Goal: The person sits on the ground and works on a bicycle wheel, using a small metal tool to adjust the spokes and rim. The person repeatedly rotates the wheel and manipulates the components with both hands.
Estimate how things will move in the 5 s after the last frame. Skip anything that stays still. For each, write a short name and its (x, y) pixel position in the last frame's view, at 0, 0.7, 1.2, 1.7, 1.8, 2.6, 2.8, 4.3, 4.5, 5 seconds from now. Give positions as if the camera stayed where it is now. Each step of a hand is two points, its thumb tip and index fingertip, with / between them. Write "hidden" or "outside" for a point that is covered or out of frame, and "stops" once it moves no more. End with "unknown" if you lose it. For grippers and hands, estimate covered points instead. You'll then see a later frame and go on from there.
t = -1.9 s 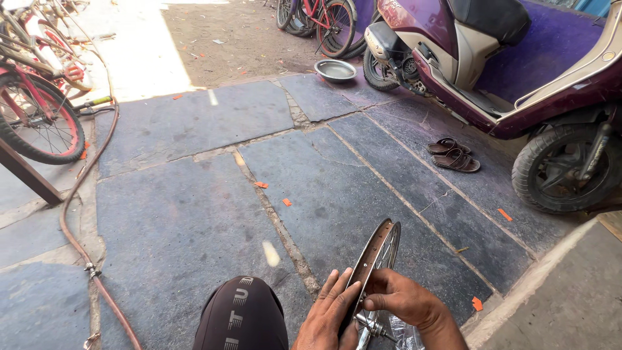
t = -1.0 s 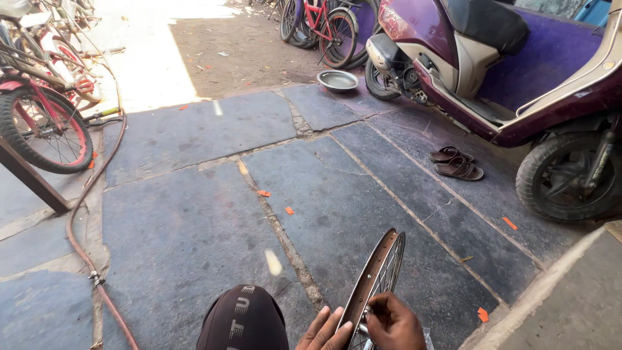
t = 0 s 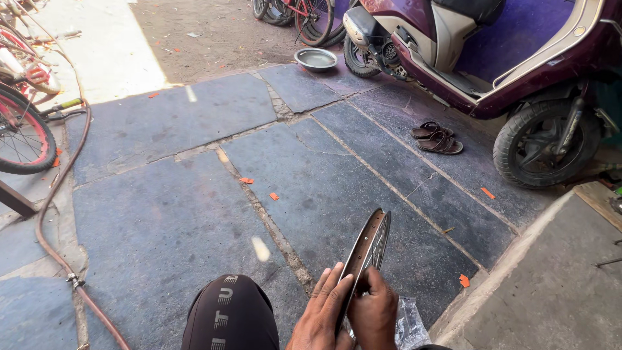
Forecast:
left hand: (337, 330)/(346, 278) (328, 331)/(341, 276) (332, 334)/(343, 280) (326, 335)/(343, 283) (322, 337)/(341, 284) (322, 336)/(338, 283) (333, 334)/(331, 297) (328, 332)/(340, 272) (328, 328)/(342, 272) (314, 340)/(333, 290)
right hand: (347, 278)/(353, 277) (342, 294)/(339, 289) (350, 283)/(339, 277) (355, 295)/(343, 279) (353, 298)/(340, 284) (340, 285)/(343, 280) (345, 289)/(342, 282) (350, 284)/(349, 275) (347, 283)/(347, 275) (342, 299)/(351, 291)

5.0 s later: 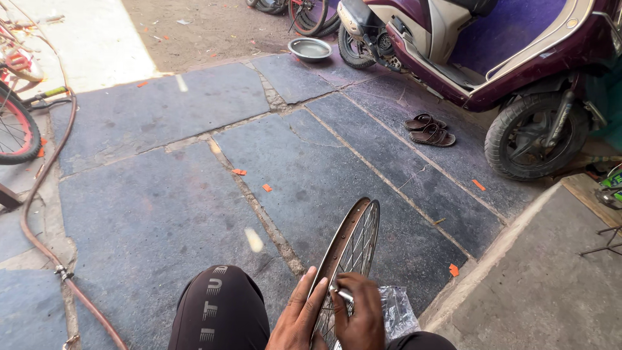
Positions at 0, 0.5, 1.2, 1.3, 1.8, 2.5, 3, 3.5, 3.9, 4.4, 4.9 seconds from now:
small metal spoke wrench: (342, 294) (334, 290) (337, 290) (344, 275) (352, 281) hidden hidden (351, 308) (352, 301) (353, 291) (352, 290)
left hand: (306, 327)/(325, 279) (308, 329)/(326, 273) (316, 313)/(330, 258) (319, 314)/(332, 260) (313, 333)/(327, 279) (322, 319)/(336, 261) (325, 314)/(336, 264) (313, 328)/(332, 285) (329, 312)/(341, 262) (325, 317)/(339, 263) (324, 314)/(338, 260)
right hand: (334, 288)/(344, 280) (336, 272)/(327, 264) (332, 268)/(331, 257) (329, 264)/(337, 261) (345, 273)/(351, 268) (339, 272)/(340, 260) (337, 271)/(346, 275) (340, 292)/(345, 282) (342, 276)/(340, 255) (339, 276)/(340, 275) (336, 277)/(335, 276)

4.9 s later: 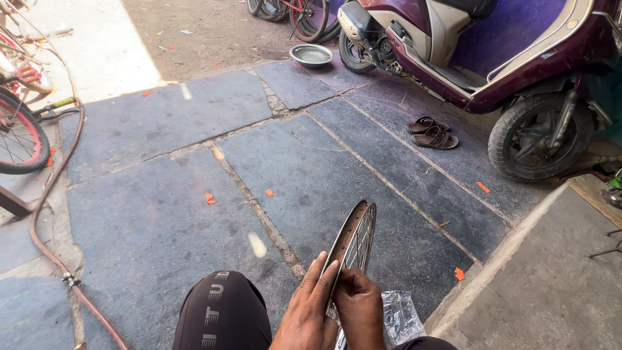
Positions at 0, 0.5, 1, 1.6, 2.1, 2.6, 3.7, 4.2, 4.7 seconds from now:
small metal spoke wrench: (348, 292) (347, 291) (347, 290) (352, 304) (349, 291) (346, 277) hidden (340, 279) (353, 303)
left hand: (320, 318)/(333, 262) (325, 317)/(334, 263) (330, 318)/(335, 266) (327, 315)/(327, 296) (330, 321)/(334, 267) (324, 320)/(332, 264) (324, 315)/(334, 260) (318, 313)/(328, 261) (324, 314)/(328, 290)
right hand: (332, 280)/(331, 279) (344, 269)/(334, 260) (334, 275)/(342, 275) (342, 292)/(346, 287) (345, 275)/(337, 261) (329, 271)/(341, 269) (342, 268)/(330, 259) (330, 266)/(341, 272) (344, 292)/(348, 285)

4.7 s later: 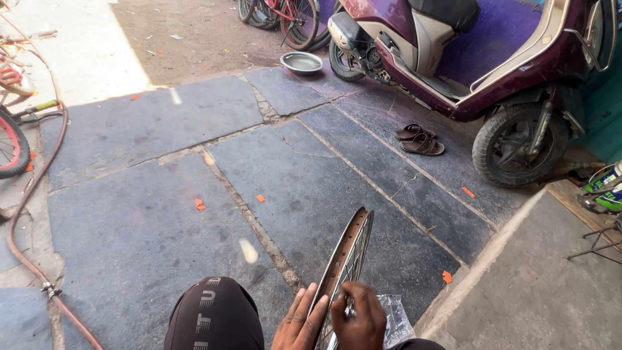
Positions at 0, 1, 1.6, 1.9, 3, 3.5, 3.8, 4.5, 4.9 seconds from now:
small metal spoke wrench: (348, 303) (338, 285) (340, 300) (350, 306) (342, 291) (346, 296) (344, 293) (339, 288) (343, 295)
left hand: (319, 314)/(324, 291) (317, 319)/(328, 265) (300, 326)/(317, 285) (318, 331)/(333, 275) (318, 326)/(330, 268) (316, 333)/(331, 273) (315, 334)/(328, 277) (314, 330)/(325, 273) (310, 333)/(323, 282)
right hand: (339, 293)/(343, 286) (327, 270)/(337, 276) (331, 298)/(335, 291) (337, 292)/(342, 283) (329, 275)/(335, 271) (335, 280)/(338, 279) (340, 281)/(330, 274) (324, 278)/(331, 276) (329, 281)/(335, 278)

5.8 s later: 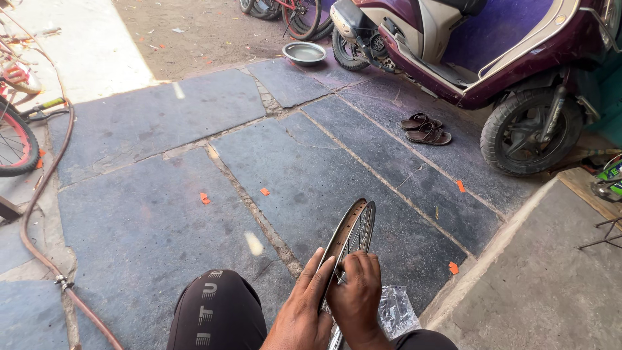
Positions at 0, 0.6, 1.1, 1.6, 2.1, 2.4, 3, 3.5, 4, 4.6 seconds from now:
small metal spoke wrench: (341, 278) (352, 280) (348, 280) (344, 279) (339, 279) (340, 280) (337, 288) (335, 295) (335, 299) (337, 282)
left hand: (320, 313)/(330, 258) (316, 326)/(326, 272) (308, 339)/(328, 281) (323, 312)/(333, 256) (321, 307)/(328, 258) (328, 307)/(332, 258) (334, 282)/(318, 242) (329, 300)/(322, 268) stops
right hand: (330, 263)/(340, 271) (340, 266)/(346, 263) (335, 285)/(324, 277) (332, 272)/(331, 261) (323, 268)/(335, 267) (326, 265)/(335, 265) (326, 278)/(328, 271) (336, 280)/(333, 270) (333, 277)/(321, 263) (323, 275)/(335, 274)

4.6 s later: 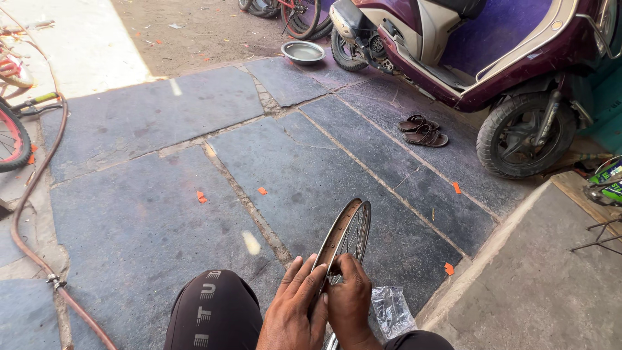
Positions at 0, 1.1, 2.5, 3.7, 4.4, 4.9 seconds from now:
left hand: (322, 298)/(321, 267) (325, 301)/(324, 270) (318, 303)/(319, 271) (323, 306)/(326, 260) (320, 317)/(319, 271) (311, 326)/(325, 279)
right hand: (320, 273)/(332, 272) (332, 267)/(323, 256) (319, 272)/(333, 275) (328, 273)/(331, 260) (335, 270)/(340, 267) (339, 277)/(323, 274)

